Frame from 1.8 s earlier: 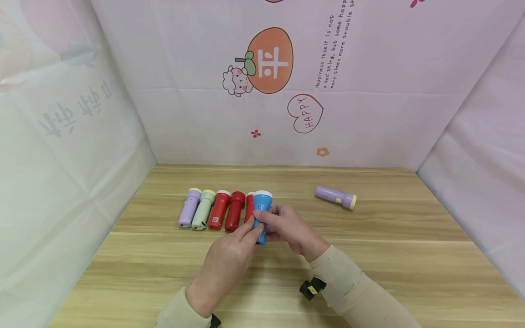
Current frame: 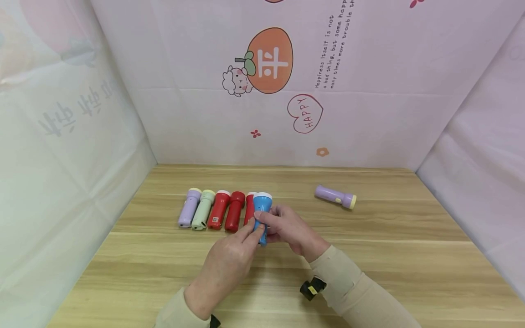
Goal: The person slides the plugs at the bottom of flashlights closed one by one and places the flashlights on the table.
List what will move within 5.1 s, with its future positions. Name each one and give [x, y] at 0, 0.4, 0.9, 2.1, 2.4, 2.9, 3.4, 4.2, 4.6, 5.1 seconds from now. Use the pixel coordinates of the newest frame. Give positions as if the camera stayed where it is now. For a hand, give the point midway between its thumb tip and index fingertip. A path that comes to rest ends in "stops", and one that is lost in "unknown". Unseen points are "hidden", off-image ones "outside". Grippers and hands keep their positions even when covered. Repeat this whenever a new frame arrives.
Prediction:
blue flashlight with white rim: [262, 218] [262, 218] [262, 218] [261, 217] [267, 213] [273, 207] [270, 208] [268, 212] stops
left hand: [266, 234] [266, 234] [267, 235] [267, 234] [261, 234] [256, 237] [251, 240] [250, 243] unknown
right hand: [262, 217] [263, 217] [263, 218] [264, 214] [270, 208] [278, 204] [273, 210] [271, 213] stops

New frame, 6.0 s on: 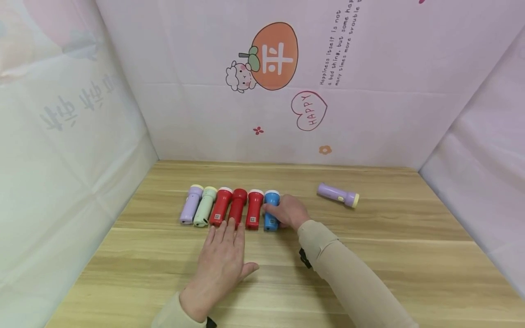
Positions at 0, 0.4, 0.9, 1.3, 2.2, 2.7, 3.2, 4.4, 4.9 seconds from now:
purple flashlight with yellow rim: [338, 195] [338, 195] [338, 195] [338, 195] [338, 195] [338, 194] [337, 194] [332, 193] [325, 191]
right hand: [274, 212] [281, 210] [308, 195] [328, 194] [341, 189] [342, 194] [343, 195] [339, 195] [333, 193]

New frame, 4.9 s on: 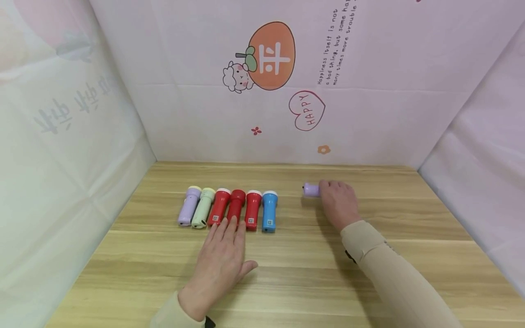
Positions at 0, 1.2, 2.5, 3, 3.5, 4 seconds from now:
purple flashlight with yellow rim: [324, 191] [298, 192] [274, 205] [271, 208] stops
left hand: [255, 243] [260, 228] [257, 210] [257, 209] [253, 208] [252, 208]
right hand: [332, 193] [304, 192] [278, 205] [274, 207] stops

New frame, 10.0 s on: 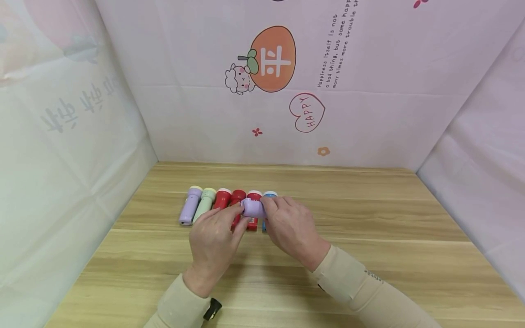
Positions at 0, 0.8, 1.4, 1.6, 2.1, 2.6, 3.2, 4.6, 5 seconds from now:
purple flashlight with yellow rim: [267, 210] [267, 211] [267, 214] [267, 215] [268, 214] [271, 209] [273, 209] [287, 208] [287, 209]
left hand: [251, 212] [251, 211] [255, 213] [256, 214] [253, 215] [252, 217] [252, 218] [253, 228] unknown
right hand: [270, 211] [271, 211] [271, 214] [271, 214] [272, 215] [276, 211] [281, 207] [291, 196] [292, 198]

